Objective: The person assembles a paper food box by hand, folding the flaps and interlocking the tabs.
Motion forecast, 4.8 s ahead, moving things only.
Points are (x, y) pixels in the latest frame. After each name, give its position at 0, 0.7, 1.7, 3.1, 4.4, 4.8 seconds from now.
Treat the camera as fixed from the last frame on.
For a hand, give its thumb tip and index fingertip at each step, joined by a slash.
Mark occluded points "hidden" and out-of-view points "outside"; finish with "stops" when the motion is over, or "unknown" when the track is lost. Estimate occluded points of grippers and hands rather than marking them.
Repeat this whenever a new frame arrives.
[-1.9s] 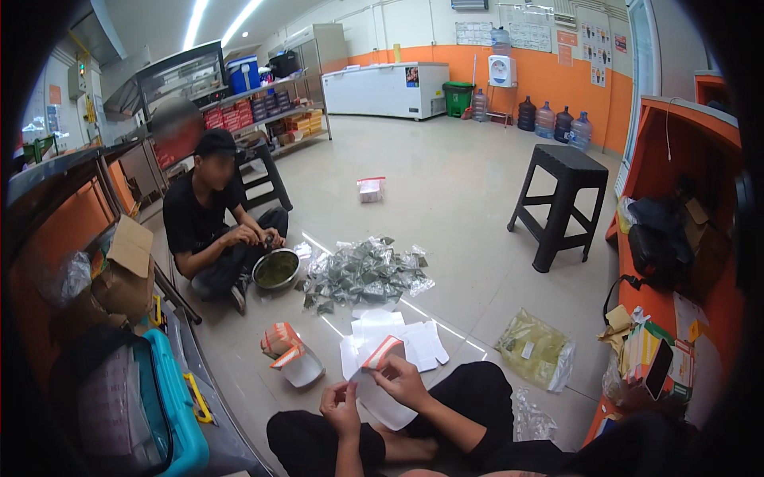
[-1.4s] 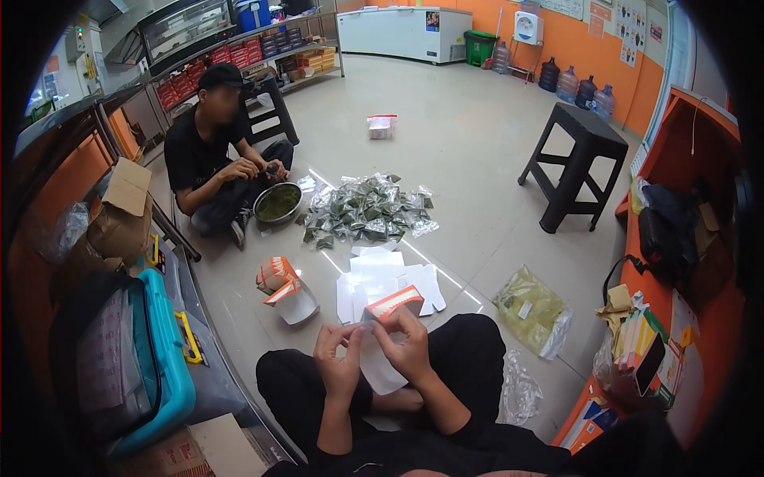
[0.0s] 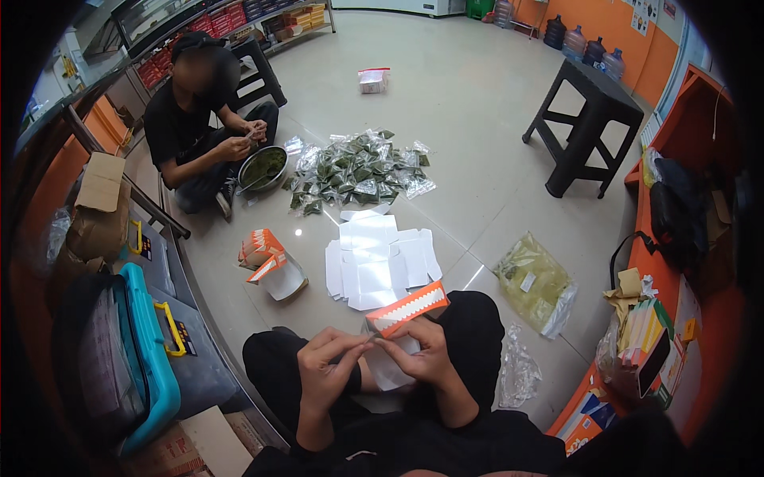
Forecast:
orange and white paper food box: (400, 337) (399, 339) (404, 333) (404, 353) (400, 356) (360, 327)
left hand: (364, 344)/(364, 332) (369, 358)/(364, 352) (365, 352)/(365, 347) (384, 378)/(386, 322) (408, 351)/(387, 304) (315, 308)/(312, 294)
right hand: (383, 343)/(387, 336) (389, 358)/(388, 347) (389, 350)/(385, 334) (396, 374)/(381, 361) (393, 343)/(380, 321) (435, 277)/(432, 242)

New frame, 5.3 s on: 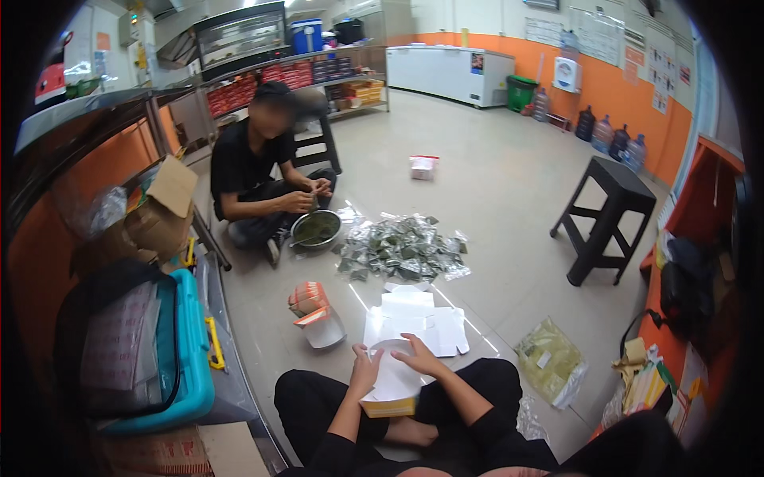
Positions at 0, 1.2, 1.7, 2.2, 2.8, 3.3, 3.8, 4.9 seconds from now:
orange and white paper food box: (393, 378) (407, 353) (423, 348) (423, 351) (406, 346) (415, 345) (414, 343) (395, 365)
left hand: (381, 348)/(369, 347) (393, 337)/(388, 334) (400, 341)/(399, 337) (402, 342)/(402, 338) (406, 341)/(397, 323) (407, 344)/(403, 327) (403, 342)/(400, 323) (387, 326)/(395, 325)
right hand: (401, 347)/(406, 334) (401, 340)/(402, 335) (408, 338)/(406, 335) (409, 340)/(407, 335) (407, 340)/(403, 336) (405, 341)/(402, 339) (404, 341)/(402, 344) (423, 325)/(414, 334)

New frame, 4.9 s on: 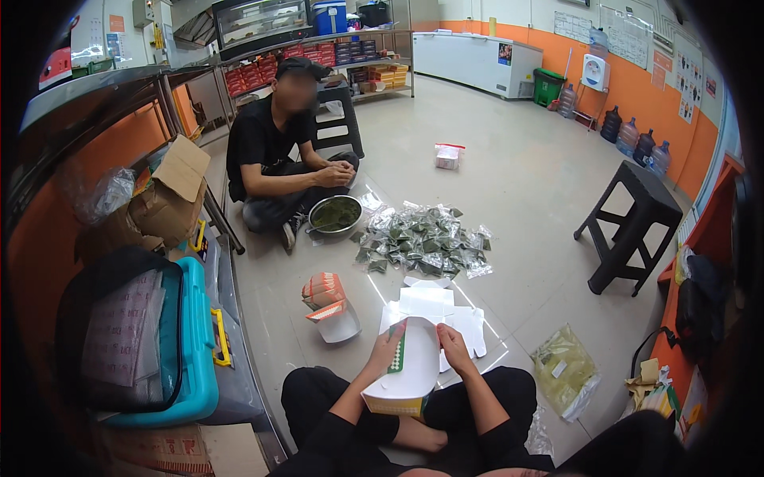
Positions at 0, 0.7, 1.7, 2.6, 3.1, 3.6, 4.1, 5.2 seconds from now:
orange and white paper food box: (406, 367) (402, 372) (417, 346) (411, 353) (405, 359) (346, 330) (332, 322) (343, 321)
stack of folded paper boxes: (330, 306) (330, 306) (338, 307) (340, 313) (343, 315) (340, 314) (333, 306) (339, 305)
left hand: (400, 326)/(408, 325) (396, 328)/(402, 339) (324, 306)/(325, 283) (324, 300)/(324, 287) (333, 304)/(327, 291) (329, 299)/(326, 291) (327, 298)/(324, 289) (333, 297)/(328, 284)
right hand: (438, 327)/(427, 335) (426, 333)/(426, 341) (444, 320)/(441, 326) (430, 326)/(429, 330) (415, 335)/(417, 337) (357, 308)/(357, 305) (341, 308)/(344, 301) (363, 349)/(362, 340)

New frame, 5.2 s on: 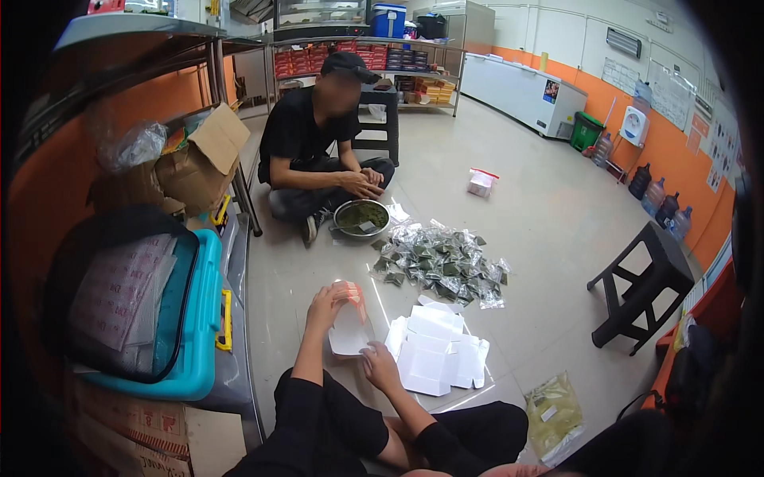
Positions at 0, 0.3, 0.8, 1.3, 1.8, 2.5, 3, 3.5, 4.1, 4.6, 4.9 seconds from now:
stack of folded paper boxes: (350, 311) (344, 309) (342, 306) (343, 304) (345, 302) (334, 303) stops
left hand: (345, 302)/(342, 288) (343, 302)/(340, 294) (341, 298)/(334, 291) (339, 297)/(331, 294) (342, 296)/(329, 287) (332, 343)/(323, 340) (325, 336)/(321, 335) (325, 334)/(319, 334) (313, 336)/(308, 344) (407, 369)/(386, 344) (412, 369)/(390, 348)
right hand: (363, 360)/(364, 351) (366, 354)/(363, 350) (369, 352)/(363, 346) (367, 351)/(362, 343) (367, 353)/(363, 346) (368, 344)/(370, 323) (365, 338)/(369, 333) (365, 329)/(371, 332) (371, 337)/(377, 340) (439, 371)/(457, 369) (432, 372)/(452, 365)

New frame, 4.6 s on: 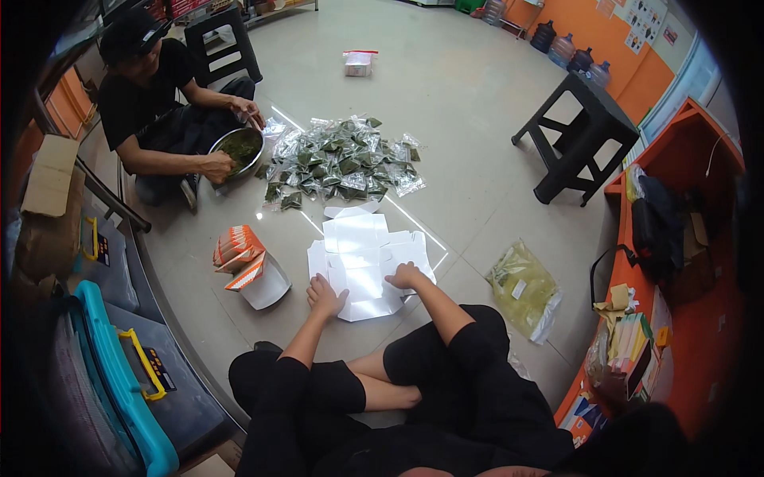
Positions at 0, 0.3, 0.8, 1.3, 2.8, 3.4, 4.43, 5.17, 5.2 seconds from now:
yellow, green and white box blank: (359, 265) (351, 266) (353, 259) (348, 206) (361, 227) (364, 210) (373, 226) (367, 216) (369, 215)
left hand: (346, 293)/(312, 276) (351, 291)/(319, 279) (335, 274)/(329, 265) (333, 246)/(331, 228) (351, 254)/(337, 234) (343, 244)/(341, 238) (325, 246)/(328, 238) stops
right hand: (380, 282)/(398, 271) (373, 286)/(391, 269) (360, 270)/(369, 262) (357, 246)/(370, 236) (391, 222)/(380, 211) (378, 224)/(374, 220) (344, 256)/(344, 241) (349, 253)/(351, 238) (350, 253)/(352, 239)

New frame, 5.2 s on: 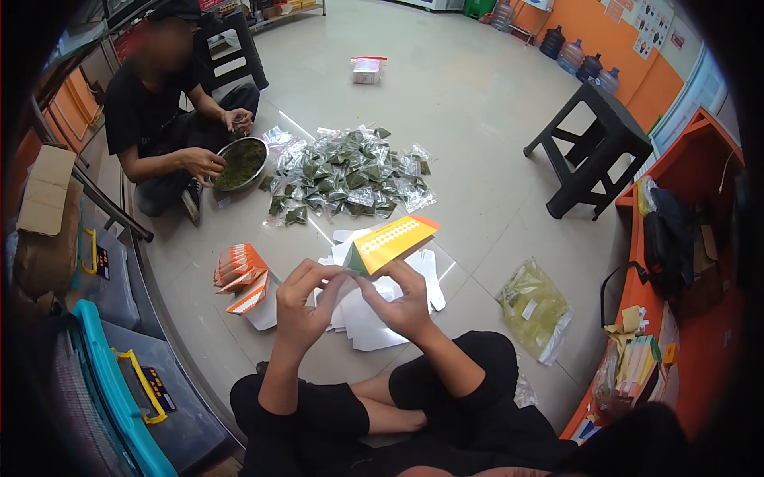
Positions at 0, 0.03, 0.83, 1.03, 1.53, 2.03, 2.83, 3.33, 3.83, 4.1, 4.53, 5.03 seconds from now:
yellow, green and white box blank: (384, 250) (386, 250) (382, 261) (388, 278) (404, 295) (396, 294) (400, 287) (400, 262) (313, 253) (332, 243) (325, 222) (322, 186)
left hand: (339, 278)/(342, 269) (339, 278)/(342, 270) (333, 302)/(339, 294) (334, 321)/(339, 314) (339, 343)/(339, 336) (341, 344)/(344, 335) (341, 333)/(340, 322) (368, 338)/(364, 322) (263, 273)/(298, 254) (304, 285)/(303, 256) (311, 264)/(322, 254) (309, 255)/(315, 242)
right hand: (363, 283)/(365, 267) (363, 283)/(366, 268) (362, 302)/(362, 281) (364, 324)/(362, 307) (376, 349)/(372, 337) (377, 338)/(373, 319) (371, 328)/(366, 306) (375, 322)/(371, 298) (381, 313)/(371, 318) (379, 322)/(374, 311) (345, 307)/(350, 302) (358, 287)/(362, 287)

